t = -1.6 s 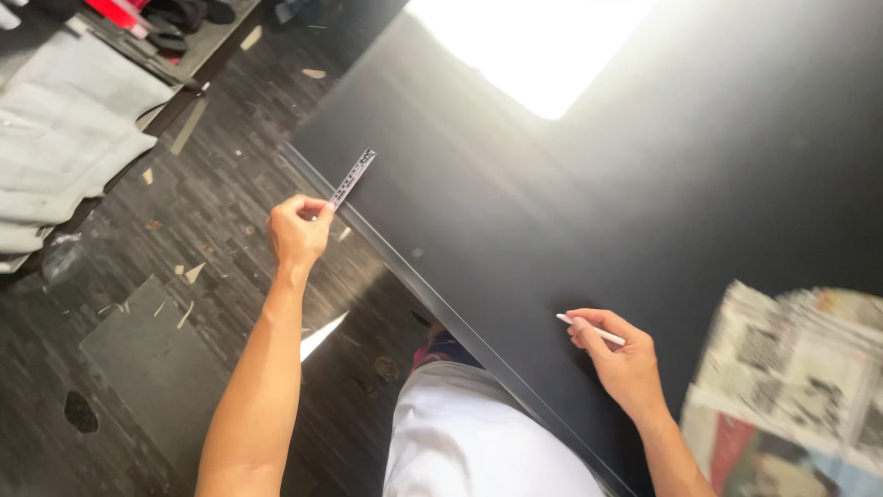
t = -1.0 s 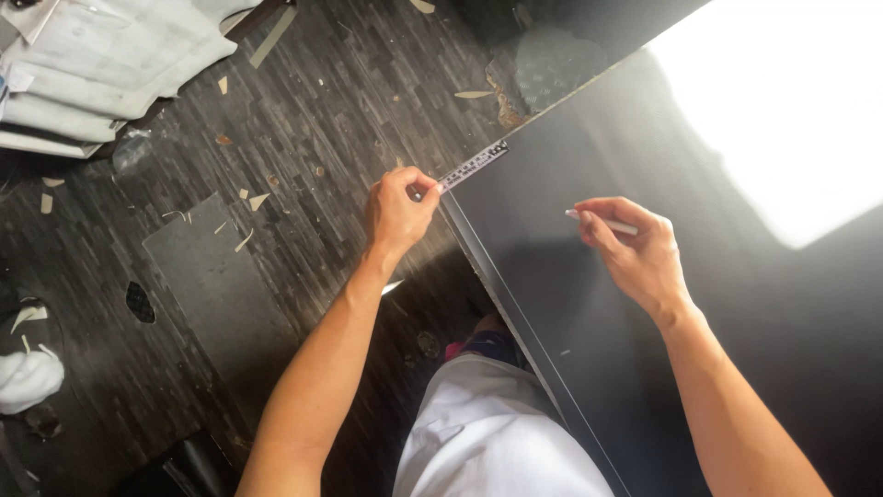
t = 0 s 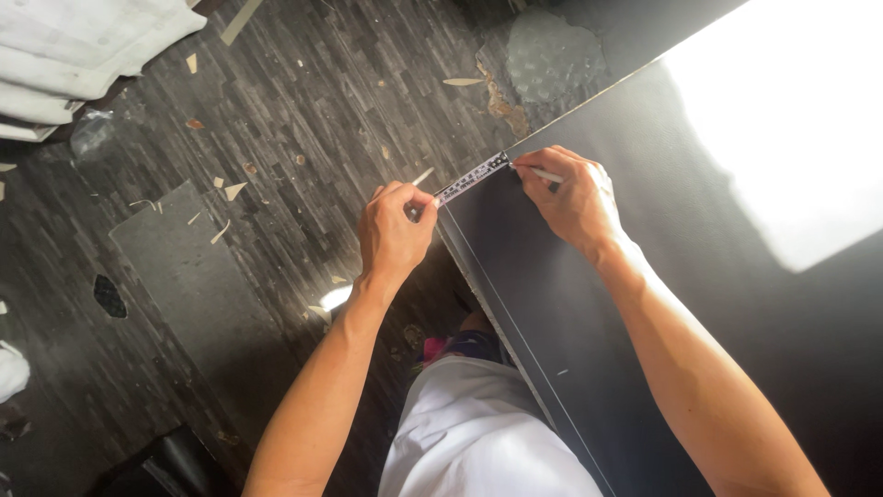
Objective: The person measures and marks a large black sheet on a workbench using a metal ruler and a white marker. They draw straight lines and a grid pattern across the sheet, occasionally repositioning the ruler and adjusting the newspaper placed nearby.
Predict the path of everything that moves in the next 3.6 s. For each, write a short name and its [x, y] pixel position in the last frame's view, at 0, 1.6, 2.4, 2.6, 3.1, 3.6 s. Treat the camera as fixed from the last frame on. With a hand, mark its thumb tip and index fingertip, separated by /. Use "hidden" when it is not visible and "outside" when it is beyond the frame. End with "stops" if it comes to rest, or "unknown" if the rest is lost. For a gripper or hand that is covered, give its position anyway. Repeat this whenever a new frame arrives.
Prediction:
metal tape measure: [464, 184] [668, 290] outside outside [862, 418] [869, 416]
white marker: [538, 173] outside outside outside outside outside
left hand: [434, 202]/[426, 206] [662, 320]/[654, 313] outside outside [695, 458]/[684, 458] [686, 470]/[677, 469]
right hand: [525, 177]/[518, 163] outside outside outside outside outside

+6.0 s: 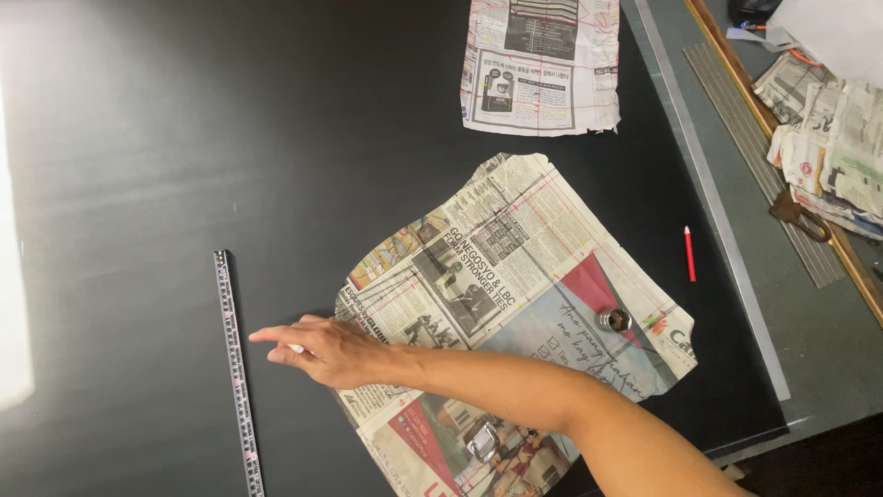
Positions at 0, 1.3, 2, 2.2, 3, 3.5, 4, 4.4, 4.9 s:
metal tape measure: hidden hidden [267, 391] [266, 385] [272, 408] [274, 414] [271, 408] [275, 409] [269, 406]
white marker: [295, 348] [294, 326] [281, 221] [293, 211] [254, 229] [256, 227] [251, 223] [256, 228] [262, 279]
right hand: [272, 359]/[254, 341] [277, 333]/[270, 327] [270, 225]/[265, 228] [274, 219]/[273, 224] [243, 234]/[245, 237] [241, 233]/[245, 236] [239, 232]/[245, 235] [239, 233]/[244, 235] [253, 285]/[248, 286]

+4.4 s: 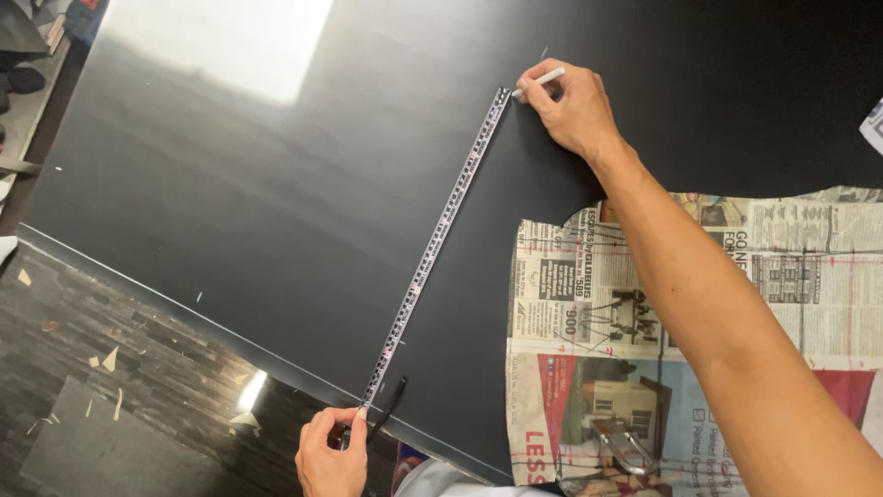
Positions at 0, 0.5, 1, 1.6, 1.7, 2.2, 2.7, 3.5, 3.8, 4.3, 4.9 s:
white marker: [539, 81] [511, 141] [515, 137] [519, 137] [514, 136] [512, 138] [501, 180] [491, 192] [487, 190] [489, 190] [470, 236]
right hand: [522, 77]/[521, 82] [501, 142]/[493, 138] [503, 136]/[495, 136] [500, 138]/[501, 140] [500, 138]/[500, 139] [496, 140]/[495, 140] [485, 183]/[479, 179] [477, 199]/[474, 193] [475, 199]/[471, 191] [476, 197]/[475, 190] [458, 245]/[451, 238]

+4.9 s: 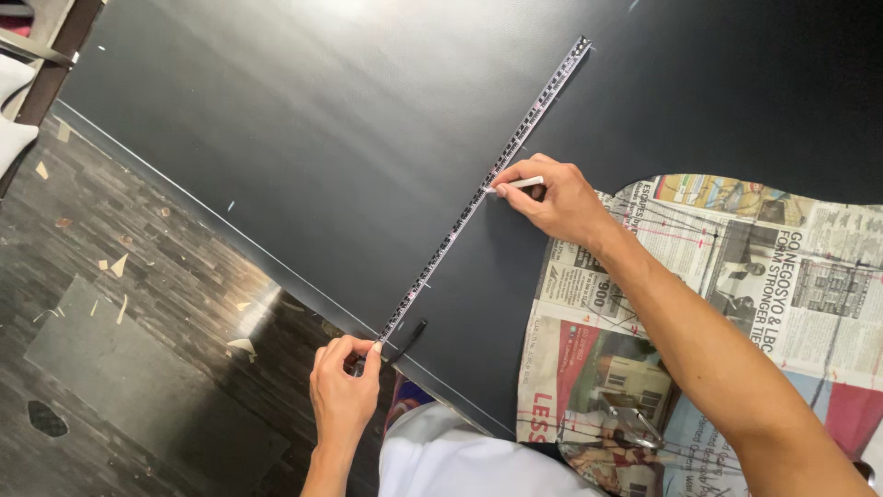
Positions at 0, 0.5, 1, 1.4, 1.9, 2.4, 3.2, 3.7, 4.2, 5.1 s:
metal tape measure: [477, 199] [480, 198] [475, 195] [484, 196] [483, 199] [486, 201] [246, 91] [280, 107] [284, 118] [282, 129]
white marker: [516, 184] [518, 186] [512, 198] [487, 236] [483, 237] [496, 234] [493, 173] [487, 163] [482, 125] outside
left hand: [378, 346]/[372, 350] [379, 346]/[372, 351] [378, 346]/[371, 350] [380, 346]/[373, 352] [380, 347]/[374, 352] [380, 343]/[375, 345] [179, 228]/[171, 229] [204, 268]/[200, 266] [198, 274]/[194, 270] [189, 287]/[184, 281]
right hand: [502, 191]/[496, 183] [502, 194]/[499, 185] [495, 208]/[491, 201] [474, 246]/[464, 234] [474, 246]/[467, 238] [482, 241]/[479, 236] [474, 172]/[473, 171] [468, 161]/[468, 159] [461, 125]/[465, 128] outside

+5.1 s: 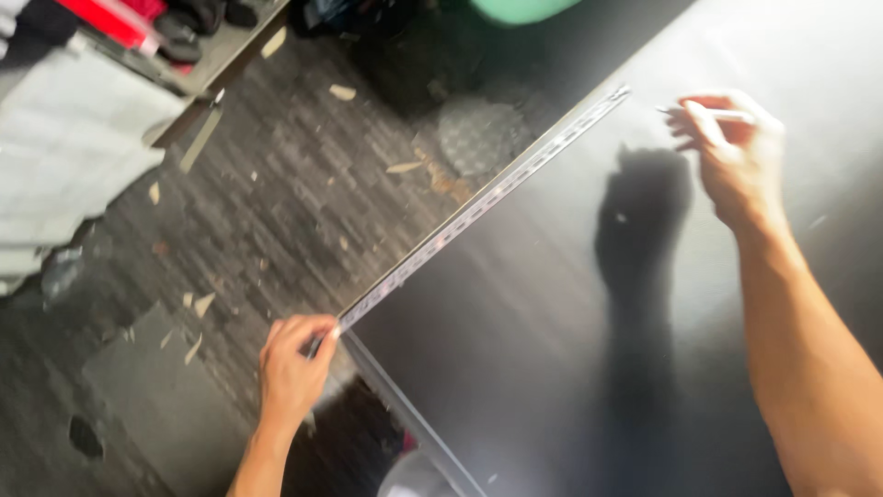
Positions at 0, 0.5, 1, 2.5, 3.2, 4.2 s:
metal tape measure: [476, 210] [471, 225] [466, 225] hidden [465, 222] [468, 217]
white marker: [709, 113] [685, 106] [684, 105] [612, 143] [606, 141] [564, 183]
right hand: [686, 109]/[680, 107] [662, 106]/[661, 104] [660, 107]/[659, 105] [593, 144]/[587, 138] [587, 145]/[586, 140] [544, 185]/[541, 175]

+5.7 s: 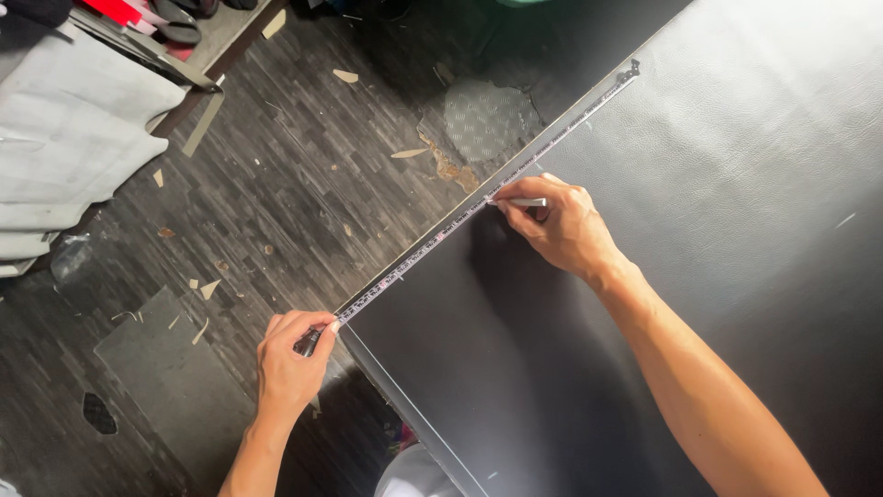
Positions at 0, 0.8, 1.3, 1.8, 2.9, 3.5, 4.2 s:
metal tape measure: [483, 200] [483, 200] [488, 201] [483, 199] [500, 182] stops
white marker: [520, 202] [522, 200] [474, 244] [469, 244] [669, 130] [690, 134] [717, 99]
left hand: [332, 326]/[330, 319] [334, 326]/[332, 318] [334, 330]/[332, 323] [335, 330]/[333, 323] [359, 300]/[357, 292] stops
right hand: [503, 209]/[495, 196] [510, 212]/[499, 199] [465, 255]/[452, 239] [463, 258]/[453, 242] [645, 162]/[651, 128] [671, 111]/[678, 73] [699, 77]/[698, 48]

